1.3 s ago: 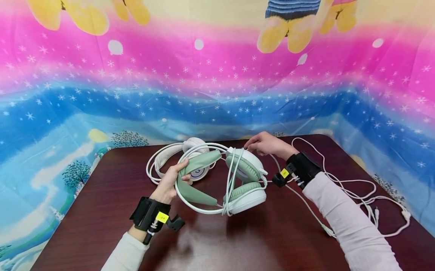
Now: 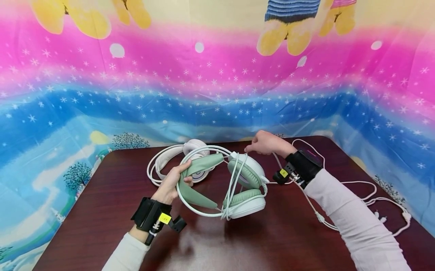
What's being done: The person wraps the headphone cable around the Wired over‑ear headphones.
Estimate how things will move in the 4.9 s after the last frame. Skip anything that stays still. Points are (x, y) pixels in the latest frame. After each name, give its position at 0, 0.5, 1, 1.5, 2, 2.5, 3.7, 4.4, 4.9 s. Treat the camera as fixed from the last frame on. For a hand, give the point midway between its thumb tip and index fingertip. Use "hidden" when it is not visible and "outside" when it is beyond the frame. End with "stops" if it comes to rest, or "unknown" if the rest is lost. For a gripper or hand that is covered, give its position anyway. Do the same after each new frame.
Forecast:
green and white wired headphones: (222, 182) (219, 179) (218, 177) (218, 173) (217, 170) (215, 167) (206, 158) (205, 157) (209, 158)
left hand: (192, 162) (189, 162) (188, 160) (188, 159) (187, 157) (183, 155) (172, 152) (169, 151) (173, 152)
right hand: (253, 150) (242, 148) (236, 154) (235, 159) (238, 169) (242, 182) (250, 219) (246, 227) (242, 228)

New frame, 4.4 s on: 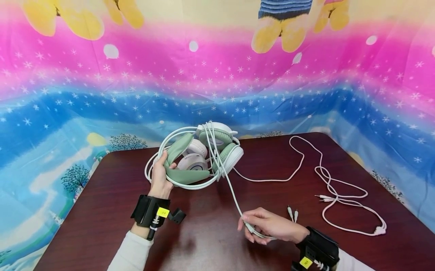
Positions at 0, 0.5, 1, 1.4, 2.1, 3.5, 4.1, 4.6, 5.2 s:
green and white wired headphones: (201, 156) (206, 157) (209, 160) (212, 163) (215, 169) (220, 178) (223, 183) (222, 188) (222, 190)
left hand: (166, 151) (169, 152) (172, 152) (176, 153) (179, 157) (185, 162) (189, 165) (189, 167) (192, 169)
right hand: (243, 225) (239, 226) (242, 220) (245, 207) (250, 190) (254, 177) (258, 172) (254, 164) (254, 157)

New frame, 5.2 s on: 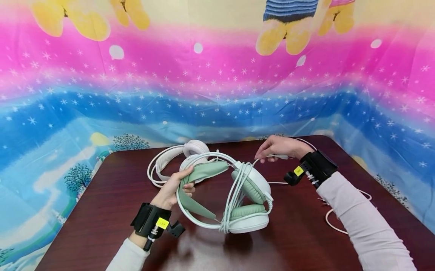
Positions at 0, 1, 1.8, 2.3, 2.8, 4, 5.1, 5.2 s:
green and white wired headphones: (225, 192) (221, 181) (221, 178) (220, 179) (224, 180) (267, 204) (273, 201) (273, 200)
left hand: (195, 170) (190, 164) (189, 164) (189, 165) (192, 166) (239, 189) (240, 200) (241, 200)
right hand: (258, 158) (249, 150) (237, 153) (242, 151) (245, 152) (283, 174) (292, 176) (291, 174)

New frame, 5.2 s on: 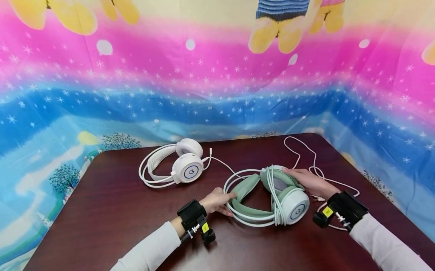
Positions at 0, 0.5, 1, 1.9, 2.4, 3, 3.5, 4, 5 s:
white wired headphones: (173, 163) (173, 163) (173, 163) (173, 163) (172, 163) (172, 164) (173, 164) (176, 166) (189, 160)
left hand: (234, 198) (231, 195) (218, 194) (174, 164) (157, 165) (145, 168) (145, 173) (147, 171) (165, 162)
right hand: (284, 171) (281, 172) (279, 169) (214, 160) (199, 157) (198, 155) (191, 159) (194, 159) (217, 148)

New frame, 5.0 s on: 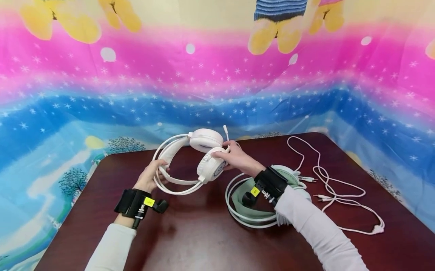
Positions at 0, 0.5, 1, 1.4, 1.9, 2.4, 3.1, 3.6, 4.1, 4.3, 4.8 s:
white wired headphones: (190, 161) (191, 158) (188, 156) (187, 154) (184, 153) (178, 151) (172, 149) (189, 170) (195, 172) (197, 173) (197, 169)
left hand: (167, 164) (167, 156) (160, 152) (156, 149) (152, 149) (145, 148) (143, 151) (162, 157) (168, 159) stops
right hand: (218, 150) (223, 147) (224, 144) (238, 131) (242, 143) (255, 141) (278, 162) (256, 145) (235, 126) (232, 126) (216, 127)

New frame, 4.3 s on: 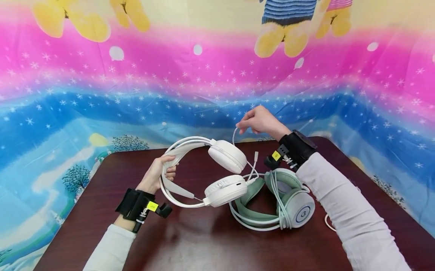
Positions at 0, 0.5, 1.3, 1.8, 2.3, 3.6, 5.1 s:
white wired headphones: (203, 172) (203, 169) (196, 158) (194, 152) (194, 146) (196, 141) (211, 163)
left hand: (176, 159) (174, 157) (168, 155) (164, 154) (166, 153) (170, 154) (185, 166)
right hand: (238, 127) (223, 127) (203, 149) (200, 161) (197, 175) (220, 184) (236, 144)

